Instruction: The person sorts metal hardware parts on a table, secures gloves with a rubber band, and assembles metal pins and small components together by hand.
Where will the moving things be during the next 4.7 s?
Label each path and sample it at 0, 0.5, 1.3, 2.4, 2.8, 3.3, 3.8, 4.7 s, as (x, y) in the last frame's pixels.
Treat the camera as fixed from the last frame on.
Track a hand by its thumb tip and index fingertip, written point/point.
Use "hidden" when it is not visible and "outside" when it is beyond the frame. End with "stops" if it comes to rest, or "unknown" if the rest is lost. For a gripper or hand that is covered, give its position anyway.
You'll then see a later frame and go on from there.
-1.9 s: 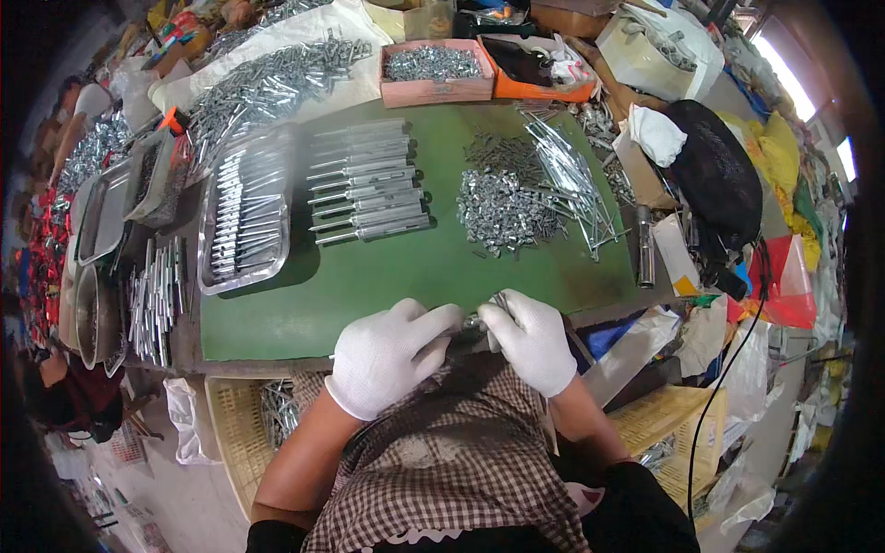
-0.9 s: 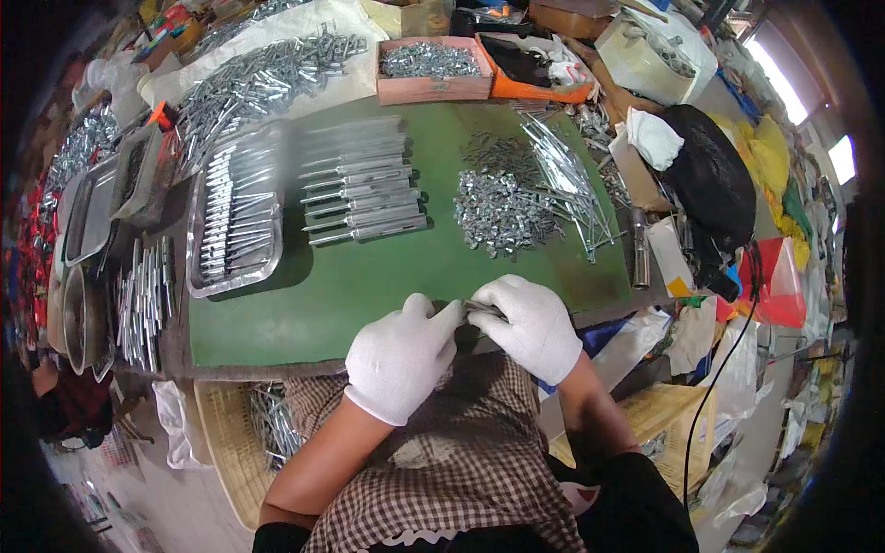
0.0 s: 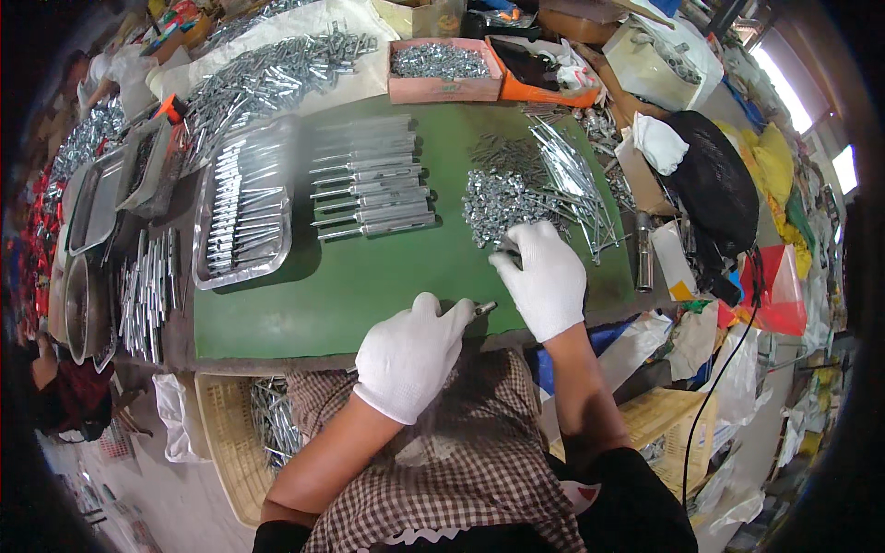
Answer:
steel tube with pin: (380, 228) (380, 228) (380, 228) (380, 228) (380, 228) (387, 257) (423, 327) (431, 326)
small dark metal hand tool: (507, 249) (490, 312) (535, 270) (537, 272) (538, 272) (527, 290) (508, 301) (521, 297)
left hand: (452, 328)/(461, 310) (455, 329)/(462, 307) (449, 331)/(467, 304) (408, 361)/(398, 344) (349, 323)/(350, 294) (411, 264)/(406, 247) (449, 336)/(458, 299) (461, 329)/(476, 306)
right hand: (501, 256)/(511, 245) (487, 317)/(488, 310) (543, 250)/(525, 286) (536, 265)/(521, 272) (527, 272)/(497, 267) (506, 293)/(485, 286) (493, 306)/(483, 302) (504, 300)/(503, 317)

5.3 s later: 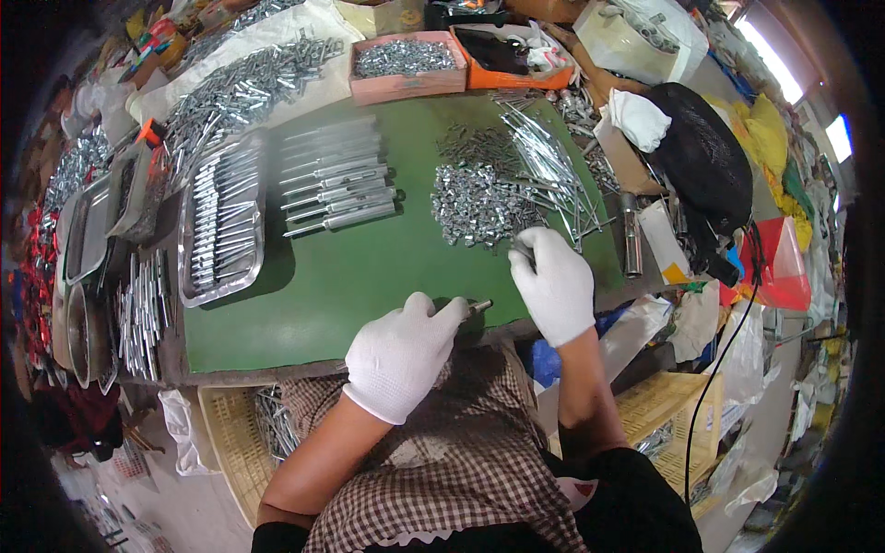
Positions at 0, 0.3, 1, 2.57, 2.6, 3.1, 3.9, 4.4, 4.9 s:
steel tube with pin: (343, 220) (343, 220) (343, 220) (343, 220) (343, 220) (343, 220) (343, 220) (369, 273) (395, 329)
small dark metal hand tool: (523, 250) (489, 303) (491, 297) (533, 260) (534, 259) (515, 292) (506, 260) (498, 286) (494, 293)
left hand: (443, 328)/(455, 308) (446, 328)/(455, 307) (447, 327)/(455, 305) (439, 331)/(463, 303) (440, 332)/(465, 302) (455, 330)/(456, 307) (330, 296)/(333, 264) (391, 281)/(392, 260) (418, 332)/(435, 299)
right hand: (513, 258)/(519, 247) (481, 310)/(484, 299) (485, 299)/(490, 288) (506, 269)/(490, 276) (526, 251)/(499, 272) (529, 263)/(496, 312) (492, 265)/(472, 263) (484, 289)/(465, 276) (468, 303)/(470, 302)

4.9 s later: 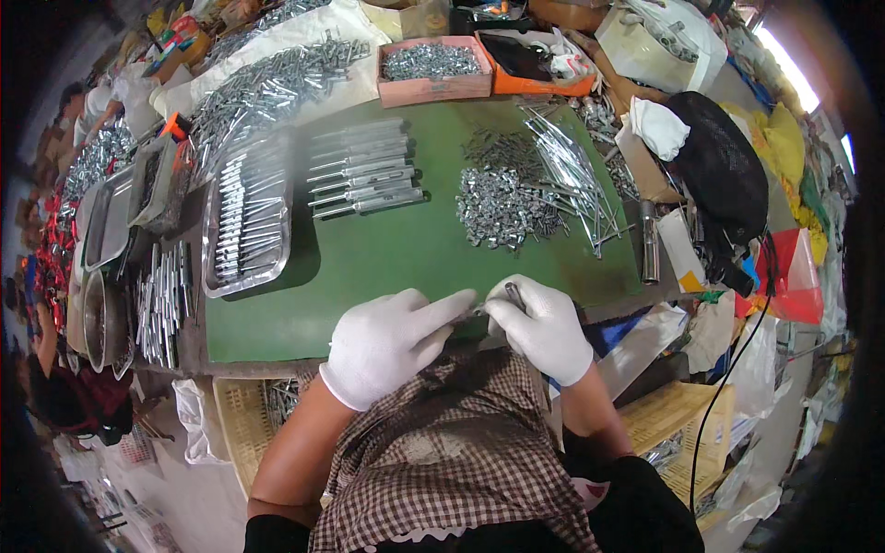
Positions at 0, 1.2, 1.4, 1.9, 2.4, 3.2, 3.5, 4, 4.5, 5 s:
steel tube with pin: (418, 326) (443, 314) (434, 327) (457, 314) (458, 309) (457, 314) (456, 311) (399, 336) (336, 363) (273, 387)
small dark metal hand tool: (514, 294) (523, 263) hidden hidden hidden hidden hidden hidden hidden (512, 270)
left hand: (440, 330)/(458, 298) (461, 317)/(474, 298) (457, 327)/(462, 311) (482, 322)/(485, 302) (482, 321)/(484, 302) (480, 319)/(484, 307) (477, 315)/(485, 300) (477, 320)/(482, 304) (459, 315)/(456, 304) (298, 370)/(271, 355)
right hand: (490, 304)/(491, 303) (504, 273)/(508, 263) (496, 254)/(497, 244) (520, 276)/(516, 261) (503, 301)/(498, 282) (507, 302)/(502, 284) (515, 260)/(501, 256) (543, 245)/(520, 260) (557, 239)/(548, 258) (529, 235)/(505, 224)

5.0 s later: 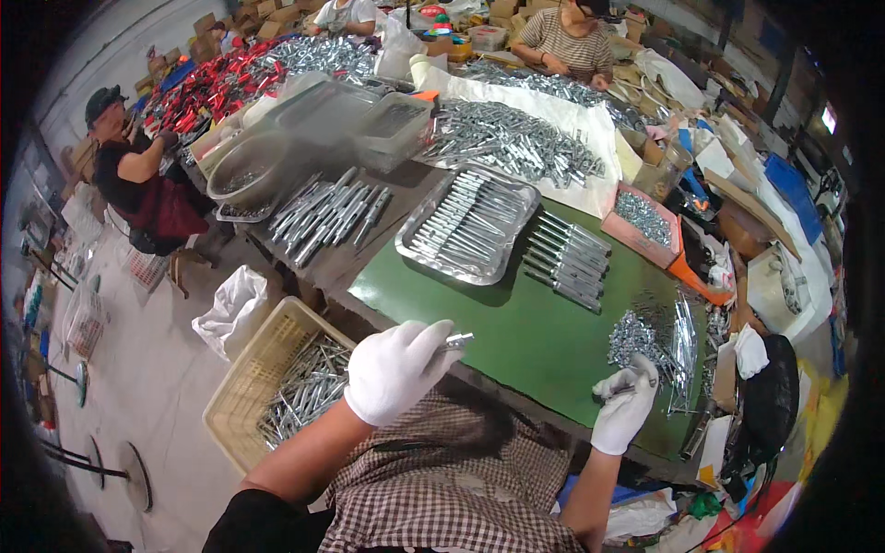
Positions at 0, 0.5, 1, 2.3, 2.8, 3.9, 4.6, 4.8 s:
small dark metal hand tool: (618, 391) (630, 372) hidden hidden hidden (565, 374) (569, 381) (567, 382)
left hand: (451, 355)/(446, 330) (302, 351)/(294, 334) (570, 374)/(570, 362) (527, 387)/(548, 368) (416, 407)/(406, 393) (409, 389)/(413, 372) (552, 379)/(563, 338) (551, 379)/(562, 342)
right hand: (644, 375)/(634, 359) (623, 371)/(612, 366) (601, 375)/(594, 366) (540, 422)/(546, 418) (544, 454)/(557, 450) (553, 373)/(561, 367) stops

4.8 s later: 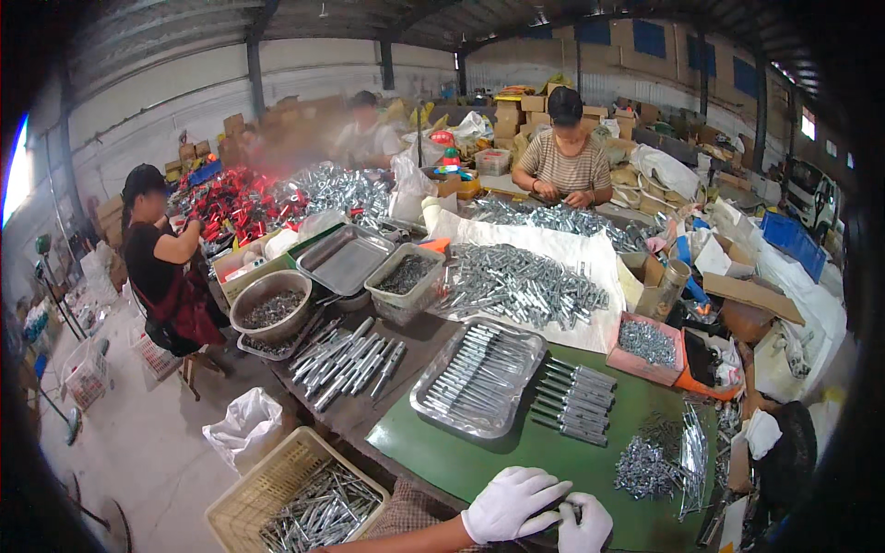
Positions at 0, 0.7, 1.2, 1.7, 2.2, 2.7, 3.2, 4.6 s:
left hand: (558, 513)/(568, 480) (558, 513)/(563, 488) (559, 512)/(563, 490) (559, 512)/(562, 491) (560, 512)/(562, 490) (561, 511)/(563, 490) (555, 515)/(558, 494) (607, 395)/(602, 380)

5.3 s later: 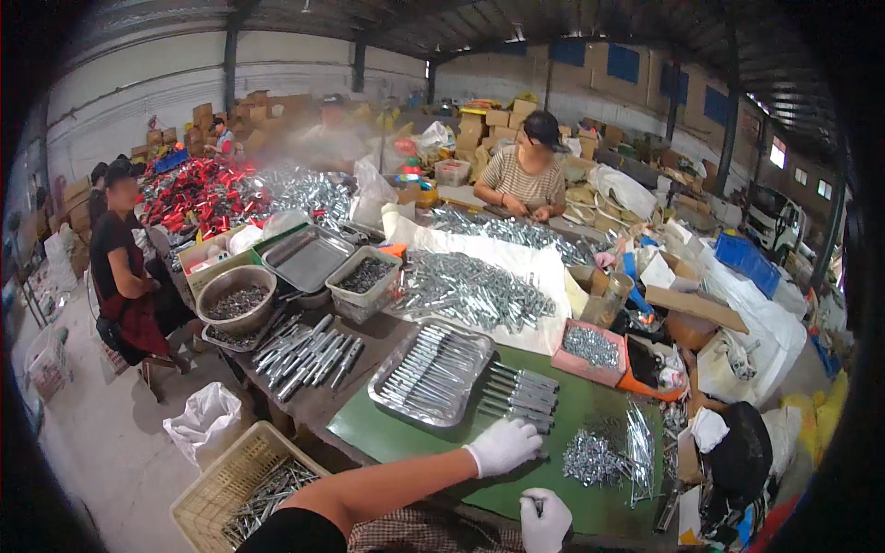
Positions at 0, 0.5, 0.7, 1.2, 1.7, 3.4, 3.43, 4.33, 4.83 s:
steel tube with pin: (512, 442) (464, 480) (462, 480) (473, 494) (472, 490) (495, 497) (495, 498) (515, 516) (513, 503)
small dark metal hand tool: (536, 506) (543, 500) (542, 499) (543, 499) (543, 498) (556, 506) stops
left hand: (531, 457)/(529, 446) (487, 490)/(488, 476) (482, 492)/(483, 479) (498, 502)/(504, 485) (500, 501)/(506, 483) (505, 509)/(525, 495) (506, 508)/(525, 496) (521, 521)/(538, 510) (522, 513)/(532, 504)
right hand: (525, 501)/(528, 495) (534, 501)/(531, 493) (537, 497)/(532, 487) (536, 497)/(533, 487) (535, 496)/(533, 489) (541, 507)/(536, 510) (542, 506)/(538, 510) (591, 479)/(597, 472) (545, 511)/(550, 506)

